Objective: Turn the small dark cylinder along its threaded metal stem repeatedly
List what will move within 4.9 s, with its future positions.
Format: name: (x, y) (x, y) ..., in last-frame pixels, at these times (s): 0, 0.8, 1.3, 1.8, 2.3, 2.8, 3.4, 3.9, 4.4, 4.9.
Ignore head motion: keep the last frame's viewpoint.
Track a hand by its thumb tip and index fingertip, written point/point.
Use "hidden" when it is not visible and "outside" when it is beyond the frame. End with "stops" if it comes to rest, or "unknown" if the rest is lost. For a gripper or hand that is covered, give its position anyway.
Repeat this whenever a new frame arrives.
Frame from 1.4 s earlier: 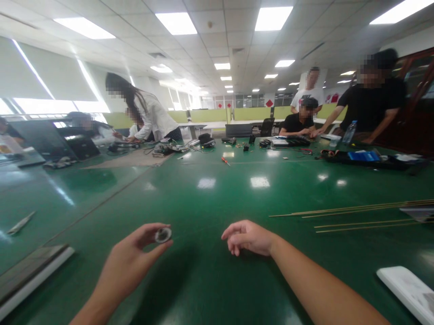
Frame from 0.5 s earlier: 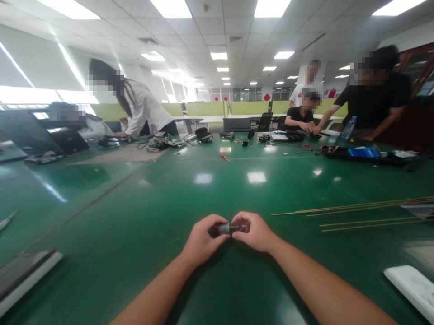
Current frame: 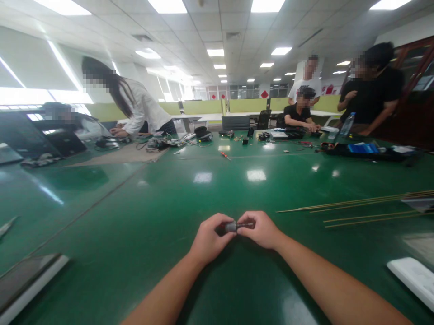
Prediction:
right hand: (238, 231)/(238, 227) (242, 233)/(240, 228) (240, 232)/(239, 228) (238, 230)/(240, 229) (239, 230)/(242, 229) (240, 228)/(242, 227) (240, 228)/(243, 227) (242, 227)/(245, 227) stops

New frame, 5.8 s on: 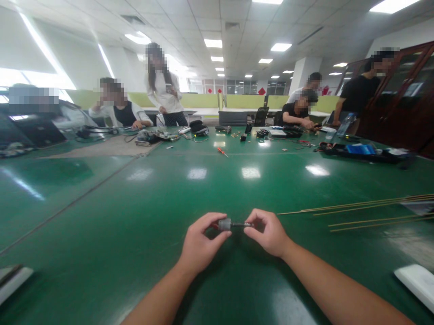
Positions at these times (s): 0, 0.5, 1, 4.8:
threaded metal stem with gray round base: (229, 225) (226, 224) (218, 218) hidden
left hand: (228, 231)/(227, 219) (224, 230)/(224, 219) (221, 224)/(215, 213) unknown
right hand: (246, 230)/(249, 230) (246, 229)/(249, 230) (261, 207)/(263, 221) (243, 235)/(231, 227)

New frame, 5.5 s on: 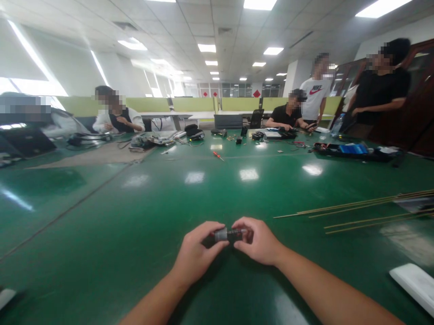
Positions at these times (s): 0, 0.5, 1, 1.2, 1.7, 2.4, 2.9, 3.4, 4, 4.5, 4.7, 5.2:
threaded metal stem with gray round base: (224, 235) (228, 242) (230, 248) (229, 247) (228, 247) (227, 246) (226, 245) (225, 244) (225, 243) (223, 242) stops
small dark cylinder nut: (233, 235) (235, 241) (237, 246) (237, 246) (236, 245) (235, 245) (235, 244) (236, 242) (237, 241) (238, 240) (239, 239) (241, 237)
left hand: (224, 241)/(224, 229) (229, 251)/(229, 238) (231, 255)/(231, 244) (230, 254)/(231, 243) (229, 254)/(230, 242) (228, 253)/(228, 241) (228, 251)/(228, 239) (226, 250)/(228, 238) (226, 249)/(227, 237) (225, 248)/(226, 237) stops
right hand: (237, 246)/(232, 231) (236, 248)/(235, 245) (235, 252)/(238, 251) (235, 251)/(238, 251) (236, 251)/(239, 251) (236, 250)/(240, 249) (237, 248)/(241, 248) (238, 247)/(241, 247) (239, 246)/(242, 246) stops

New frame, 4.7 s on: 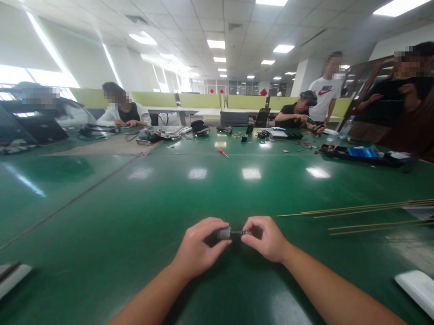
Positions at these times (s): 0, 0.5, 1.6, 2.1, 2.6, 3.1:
threaded metal stem with gray round base: (227, 234) (226, 233) (222, 226) (185, 233) (145, 259) (74, 305)
small dark cylinder nut: (242, 233) (244, 232) (251, 220) (253, 212) (247, 226) (246, 243)
left hand: (228, 240)/(229, 228) (227, 239)/(228, 227) (223, 233)/(221, 223) (191, 241)/(188, 230) unknown
right hand: (243, 238)/(247, 240) (243, 237)/(247, 239) (251, 221)/(253, 227) (253, 205)/(256, 220) (248, 223)/(250, 230) (249, 244)/(243, 246)

